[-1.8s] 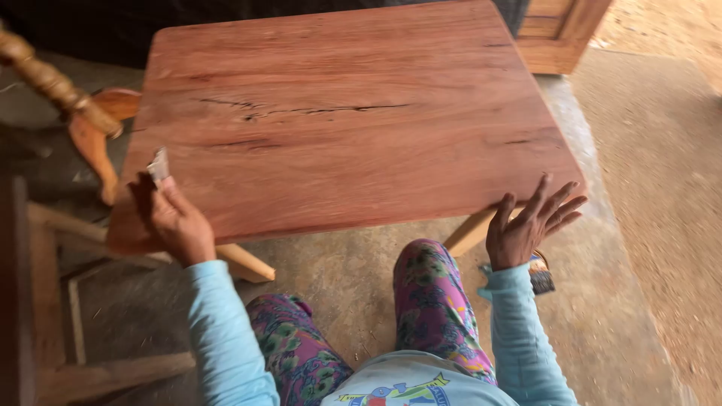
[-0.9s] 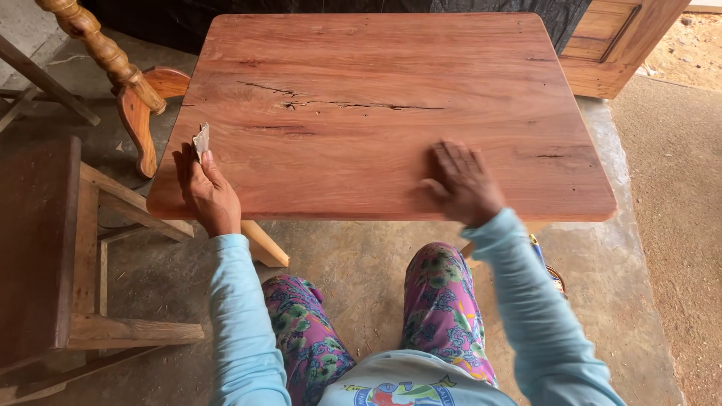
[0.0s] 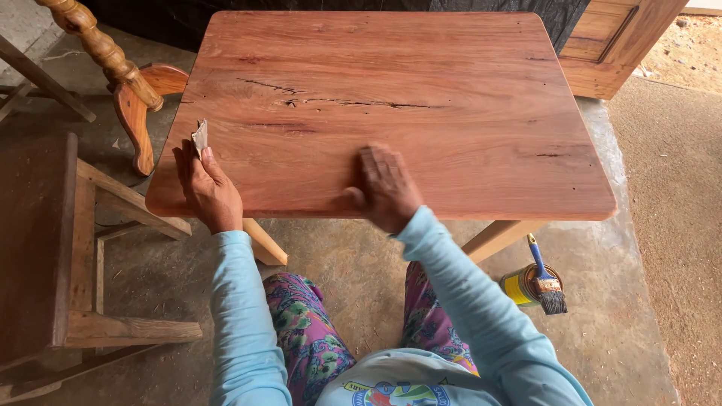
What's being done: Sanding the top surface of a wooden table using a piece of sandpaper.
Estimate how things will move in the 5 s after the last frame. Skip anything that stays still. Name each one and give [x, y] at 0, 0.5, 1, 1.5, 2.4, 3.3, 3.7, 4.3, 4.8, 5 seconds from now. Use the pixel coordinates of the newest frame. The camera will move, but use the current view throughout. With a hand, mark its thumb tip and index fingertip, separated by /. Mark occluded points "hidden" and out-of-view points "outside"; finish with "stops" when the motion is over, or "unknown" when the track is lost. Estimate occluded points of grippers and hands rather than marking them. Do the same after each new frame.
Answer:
folded piece of sandpaper: [200, 138] [200, 141] [199, 139] [195, 137] [199, 145] [201, 146] [188, 149] stops
left hand: [208, 150]/[193, 141] [206, 155]/[206, 154] [208, 152]/[190, 141] [202, 150]/[185, 138] [207, 156]/[191, 145] [208, 160]/[192, 148] [195, 160]/[185, 151] [195, 161]/[189, 154] [193, 161]/[184, 152] [193, 160]/[177, 150]
right hand: [351, 191]/[368, 150] [500, 176]/[514, 143] [471, 171]/[499, 139] [315, 216]/[305, 175] [389, 227]/[359, 221] [529, 190]/[567, 164] [403, 210]/[414, 163] [383, 187]/[410, 147] [312, 237]/[302, 196] [342, 227]/[344, 183]

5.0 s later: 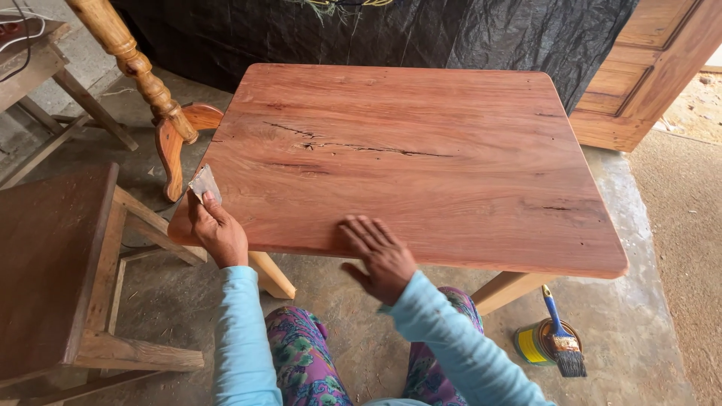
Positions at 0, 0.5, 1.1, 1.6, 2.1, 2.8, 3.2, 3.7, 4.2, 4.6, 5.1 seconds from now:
folded piece of sandpaper: [204, 185] [207, 185] [217, 184] [231, 179] stops
left hand: [209, 193]/[196, 183] [211, 193]/[202, 185] [224, 195]/[220, 193] [236, 189]/[228, 184] stops
right hand: [341, 266]/[346, 223] [531, 231]/[543, 203] [556, 229]/[565, 201] [556, 228]/[556, 203] [486, 221]/[477, 194] [417, 162]/[410, 131] [412, 167]/[406, 149] [429, 165]/[406, 152] [431, 167]/[404, 152] [436, 165]/[405, 150] [423, 170]/[405, 155]

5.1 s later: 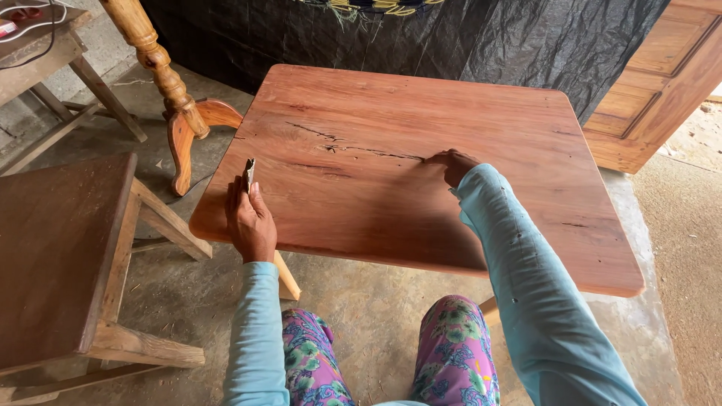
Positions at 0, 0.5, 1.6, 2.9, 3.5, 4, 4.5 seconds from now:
folded piece of sandpaper: [249, 174] [251, 171] [247, 175] [232, 185] [244, 251] [247, 250] [194, 215]
left hand: [257, 185]/[246, 178] [258, 184]/[247, 175] [254, 185]/[245, 177] [232, 199]/[229, 193] [236, 258]/[232, 249] [246, 257]/[244, 253] [194, 234]/[178, 216]
right hand: [442, 179]/[424, 163] [426, 172]/[422, 159] [543, 197]/[535, 180] [594, 239]/[615, 221] [594, 227]/[588, 228] unknown

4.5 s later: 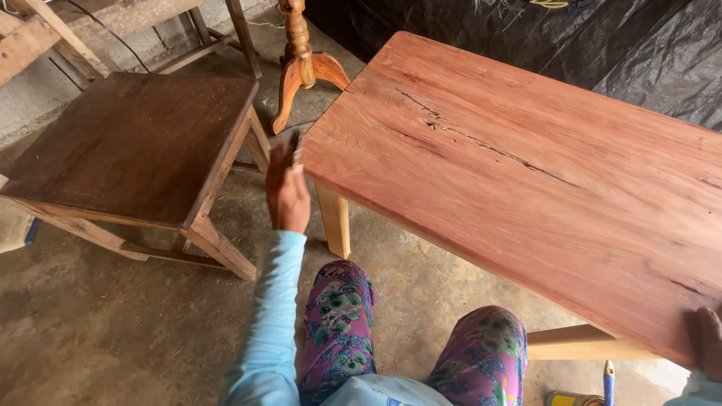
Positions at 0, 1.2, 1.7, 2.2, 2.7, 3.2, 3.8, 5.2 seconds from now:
folded piece of sandpaper: [297, 150] [494, 192] [346, 104] [507, 180] [347, 97] [370, 102] [491, 171] [358, 114]
left hand: [291, 166]/[285, 146] [498, 196]/[491, 170] [350, 121]/[354, 118] [502, 189]/[511, 173] [358, 104]/[355, 101] [382, 107]/[383, 104] [496, 186]/[491, 183] [371, 128]/[374, 126]
right hand: [719, 304]/[697, 306] [698, 301]/outside [689, 300]/outside [689, 302]/outside [685, 306]/outside [685, 300]/outside [689, 305]/outside [693, 308]/outside

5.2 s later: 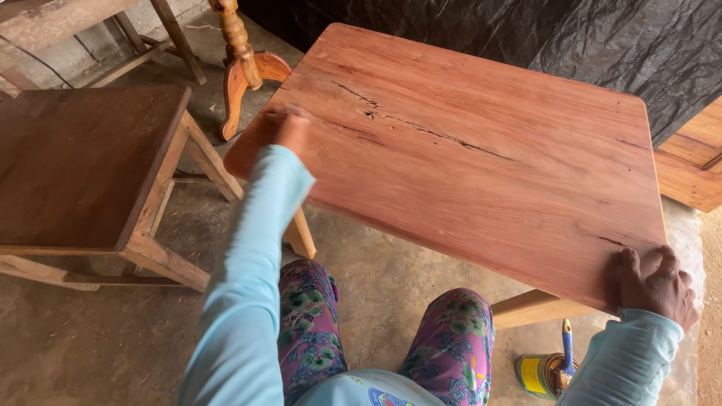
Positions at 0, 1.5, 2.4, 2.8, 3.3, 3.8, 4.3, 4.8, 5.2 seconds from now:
folded piece of sandpaper: [292, 114] [439, 191] [429, 183] [307, 127] [453, 167] [407, 147] [405, 143] [372, 139] [456, 175]
left hand: [308, 126]/[312, 124] [444, 201]/[442, 182] [441, 203]/[442, 188] [314, 131]/[311, 134] [463, 184]/[463, 169] [413, 153]/[412, 148] [418, 158]/[418, 151] [384, 150]/[375, 137] [465, 190]/[460, 172]
right hand: [624, 253]/[670, 248] [629, 257]/[666, 256] [629, 258]/[666, 253] [631, 256]/[670, 253] [664, 273]/[714, 256] [663, 271]/[714, 256] [664, 273]/[688, 251] [618, 263]/[624, 255] [673, 271]/[704, 255]

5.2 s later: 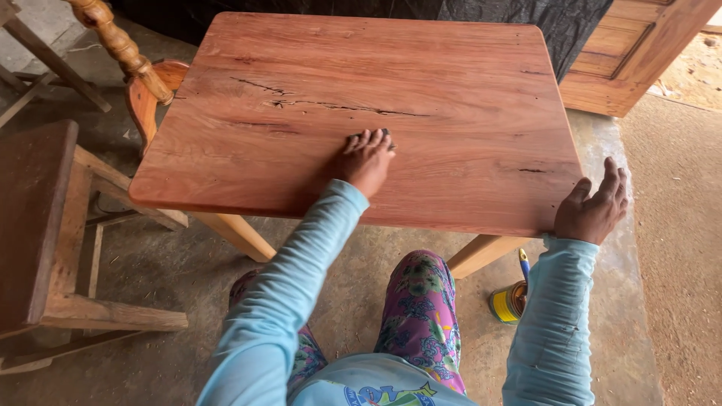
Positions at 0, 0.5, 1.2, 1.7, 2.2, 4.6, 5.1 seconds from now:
folded piece of sandpaper: [380, 139] [416, 133] [396, 147] [328, 142] [364, 137] [186, 130] [223, 114]
left hand: [392, 151]/[384, 135] [430, 151]/[424, 140] [403, 162]/[401, 144] [344, 153]/[339, 145] [379, 154]/[377, 145] [200, 137]/[199, 140] [236, 123]/[239, 120]
right hand: [584, 182]/[606, 161] [606, 203]/[606, 179] [507, 222]/[521, 187] [589, 188]/[592, 201] [591, 186]/[591, 198] unknown

